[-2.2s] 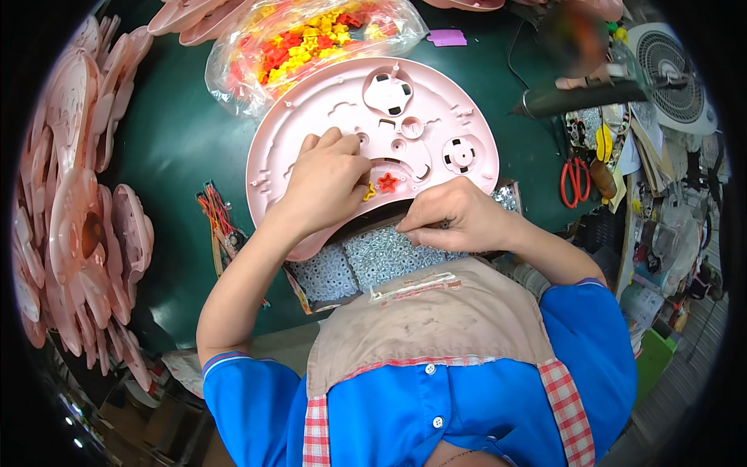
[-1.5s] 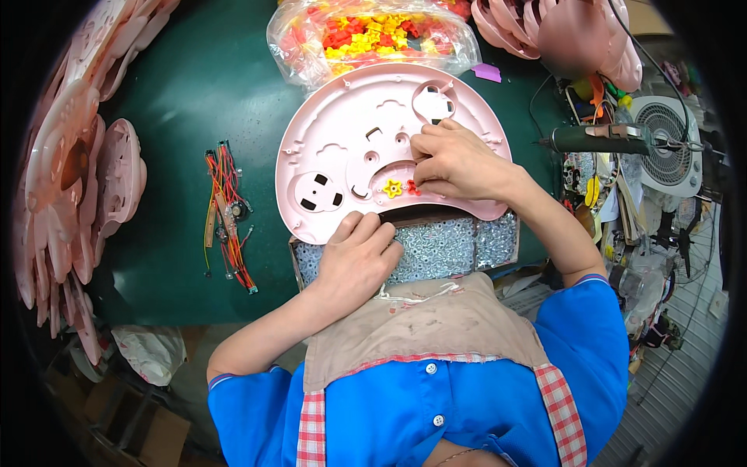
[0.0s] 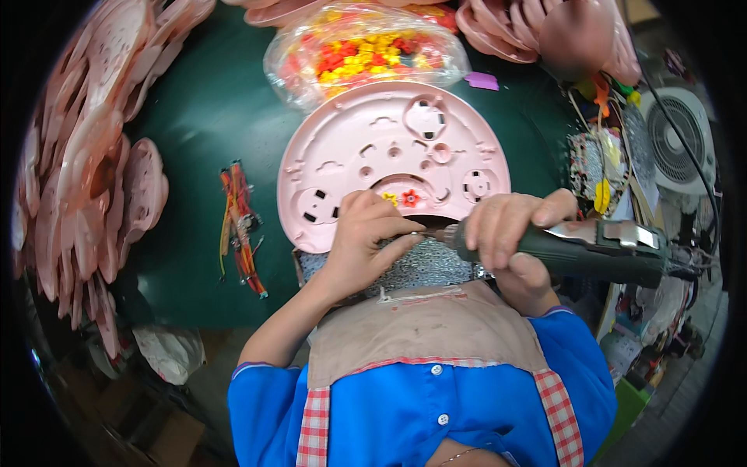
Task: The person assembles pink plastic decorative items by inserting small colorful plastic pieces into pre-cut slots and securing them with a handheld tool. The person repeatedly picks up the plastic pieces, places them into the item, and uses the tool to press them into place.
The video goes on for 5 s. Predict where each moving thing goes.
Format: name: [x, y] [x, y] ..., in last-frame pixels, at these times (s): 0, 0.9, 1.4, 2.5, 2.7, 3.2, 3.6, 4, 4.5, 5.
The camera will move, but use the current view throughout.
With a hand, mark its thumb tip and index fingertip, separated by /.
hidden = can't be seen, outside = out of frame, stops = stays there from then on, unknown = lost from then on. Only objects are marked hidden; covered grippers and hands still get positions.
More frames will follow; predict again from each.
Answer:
dark green electric screwdriver: [560, 248] [548, 232] [563, 237] [568, 241] [572, 245] [566, 248] [534, 229] [526, 223] [527, 272] [568, 271]
wire harness with orange circuit board: [231, 222] [247, 227] [55, 241] [175, 178] [105, 185] [346, 193] [346, 194] [342, 195] [347, 206] [347, 206]
left hand: [416, 243]/[418, 232] [240, 230]/[235, 232] unknown
right hand: [501, 268]/[541, 215] [510, 217]/[537, 168] [522, 222]/[553, 176] [516, 225]/[551, 180] [519, 235]/[556, 176] [496, 231]/[538, 197] [468, 215]/[500, 182] [460, 211]/[489, 176] [461, 282]/[485, 245] [522, 303]/[573, 252]

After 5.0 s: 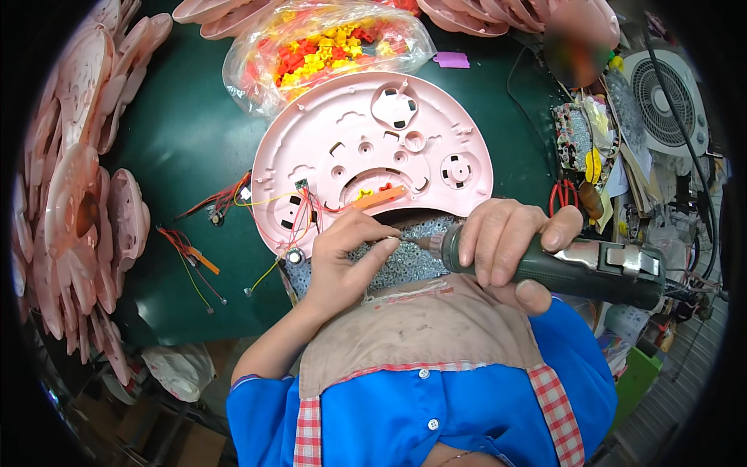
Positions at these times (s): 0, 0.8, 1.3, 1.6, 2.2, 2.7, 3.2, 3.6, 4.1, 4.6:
dark green electric screwdriver: [551, 263] [529, 274] [453, 242] [446, 239] [444, 221] [415, 292] [288, 339] [276, 331] [349, 272] [384, 164]
wire harness with orange circuit board: [317, 210] [317, 210] [359, 205] [359, 203] [359, 202] [304, 218] [304, 218] [304, 218] [293, 228] [302, 234]
left hand: [392, 247]/[392, 238] [394, 260]/[390, 260] [354, 202]/[356, 195] [360, 202]/[357, 195] [361, 192]/[351, 186] [383, 244]/[377, 235] [377, 257]/[369, 249] [373, 264]/[367, 255] [313, 231]/[295, 214] [318, 226]/[315, 219]
right hand: [507, 297]/[557, 239] [455, 269]/[510, 235] [410, 228]/[434, 176] [417, 222]/[434, 180] [402, 210]/[422, 169] [479, 280]/[501, 204] [432, 299]/[448, 233] [424, 307]/[429, 247] [393, 245]/[407, 190] [351, 196]/[353, 156]

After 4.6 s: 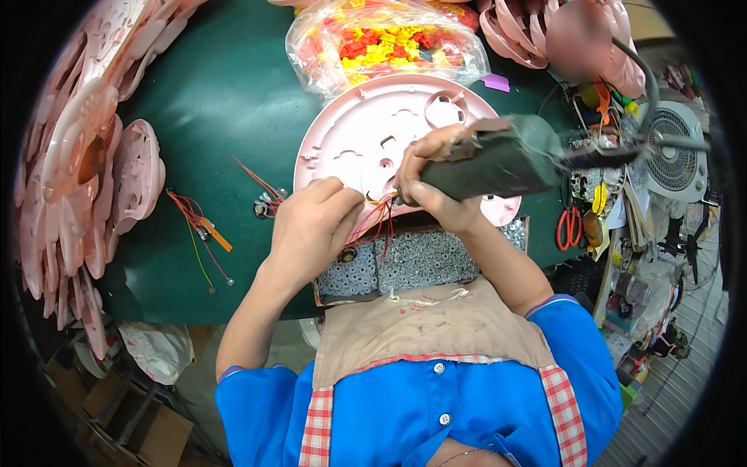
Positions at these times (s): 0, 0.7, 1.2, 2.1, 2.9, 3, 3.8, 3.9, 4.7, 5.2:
dark green electric screwdriver: [488, 161] [614, 207] [622, 155] [622, 155] [622, 155] [622, 155] [622, 155] [641, 185] [648, 254] [655, 251]
wire harness with orange circuit board: [370, 215] [392, 204] [405, 200] [382, 197] [382, 198] [381, 200] [420, 185] [421, 185] [414, 179] [414, 179]
left hand: [358, 213]/[357, 206] [341, 183]/[341, 181] [363, 192]/[361, 189] [357, 188]/[353, 191] [290, 171]/[284, 151] [325, 185]/[321, 163] [459, 149]/[462, 135] [457, 156]/[466, 143] [482, 220]/[491, 209] [493, 232]/[498, 222]
right hand: [407, 189]/[420, 150] [584, 179]/[609, 166] [392, 211]/[397, 169] [389, 190]/[386, 182] [404, 177]/[404, 171] [403, 178]/[403, 171] [617, 201]/[639, 190] [596, 183]/[619, 158] [564, 244]/[594, 226] [588, 275]/[620, 228]

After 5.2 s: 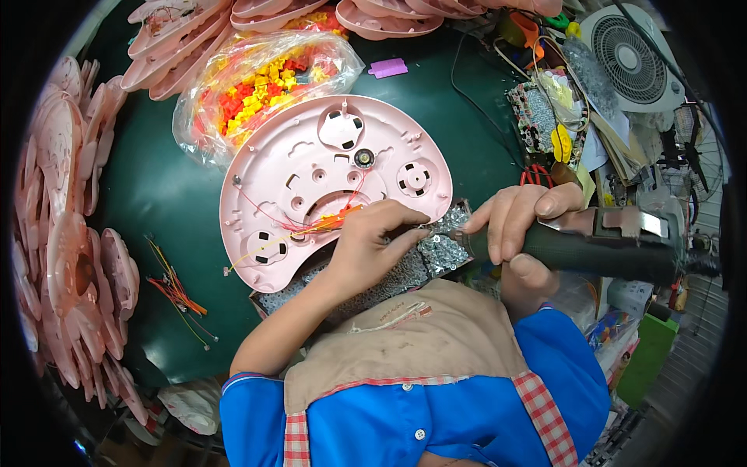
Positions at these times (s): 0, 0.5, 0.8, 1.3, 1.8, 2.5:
dark green electric screwdriver: [572, 245] [569, 237] [556, 234] [526, 185] [466, 128] [438, 108]
wire harness with orange circuit board: [320, 221] [320, 221] [320, 221] [320, 221] [351, 206] [282, 220]
left hand: [420, 235]/[422, 222] [394, 234]/[395, 216] [385, 216]/[390, 205] [371, 200]/[375, 183] [372, 180]/[363, 169] [377, 191]/[363, 179]
right hand: [508, 274]/[545, 197] [509, 267]/[561, 195] [503, 245]/[550, 170] [428, 183]/[470, 121] [401, 131]/[419, 97] [442, 158]/[471, 94]

